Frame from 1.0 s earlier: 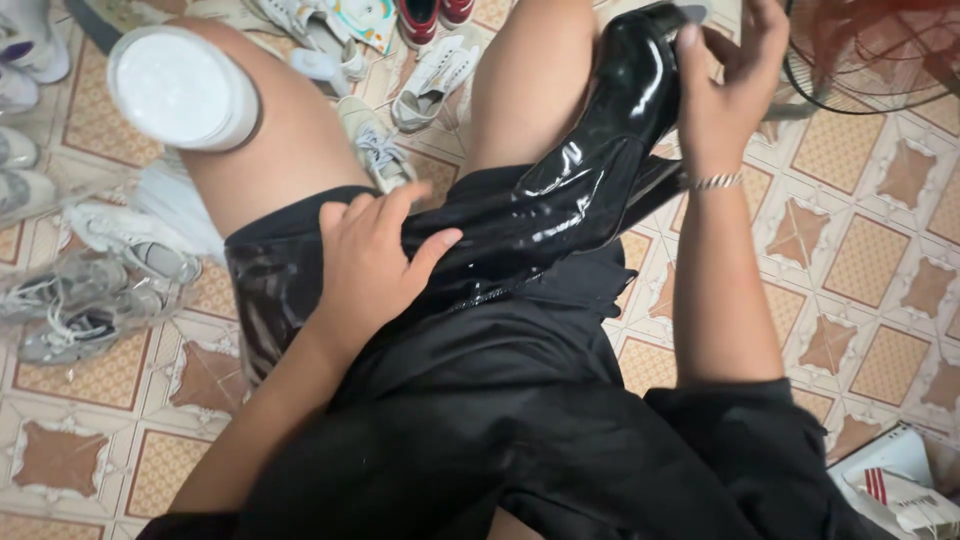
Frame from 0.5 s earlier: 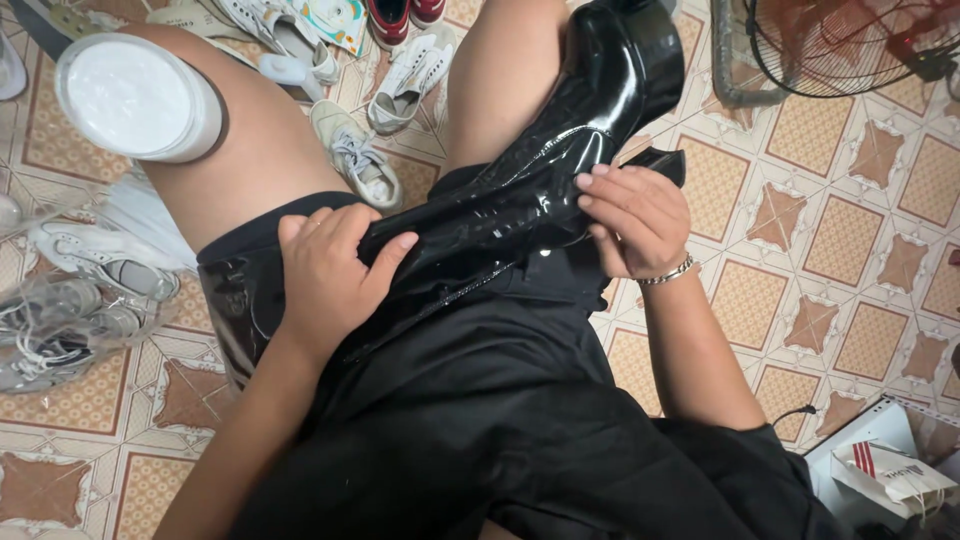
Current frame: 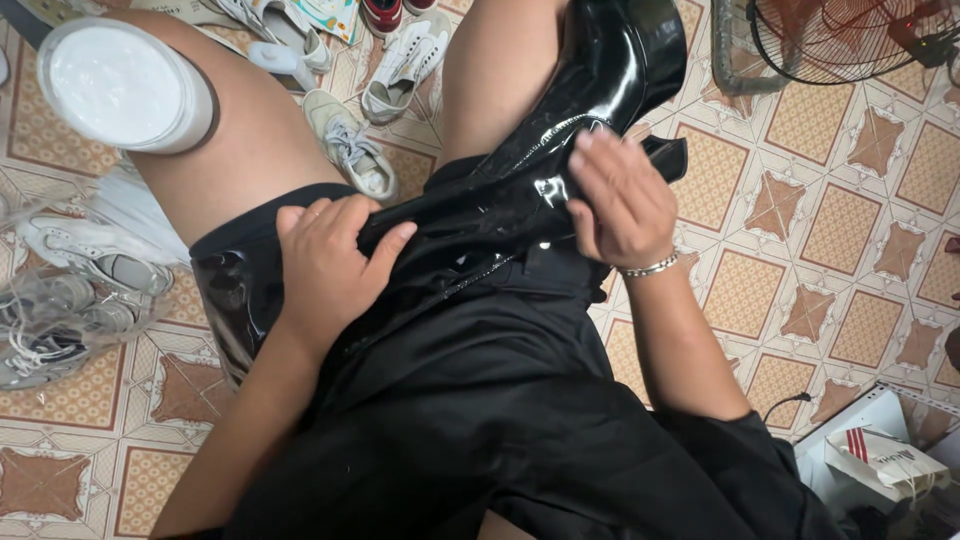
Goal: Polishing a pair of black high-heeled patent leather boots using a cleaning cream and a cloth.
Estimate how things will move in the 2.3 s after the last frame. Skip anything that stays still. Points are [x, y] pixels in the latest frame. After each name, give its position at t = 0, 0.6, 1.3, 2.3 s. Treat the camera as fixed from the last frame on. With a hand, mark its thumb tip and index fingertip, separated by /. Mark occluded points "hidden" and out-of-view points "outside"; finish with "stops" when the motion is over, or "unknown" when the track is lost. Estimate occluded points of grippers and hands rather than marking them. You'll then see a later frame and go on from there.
right hand: [570, 202]/[567, 174] [569, 213]/[578, 174] [583, 239]/[583, 201] [567, 267]/[561, 248]

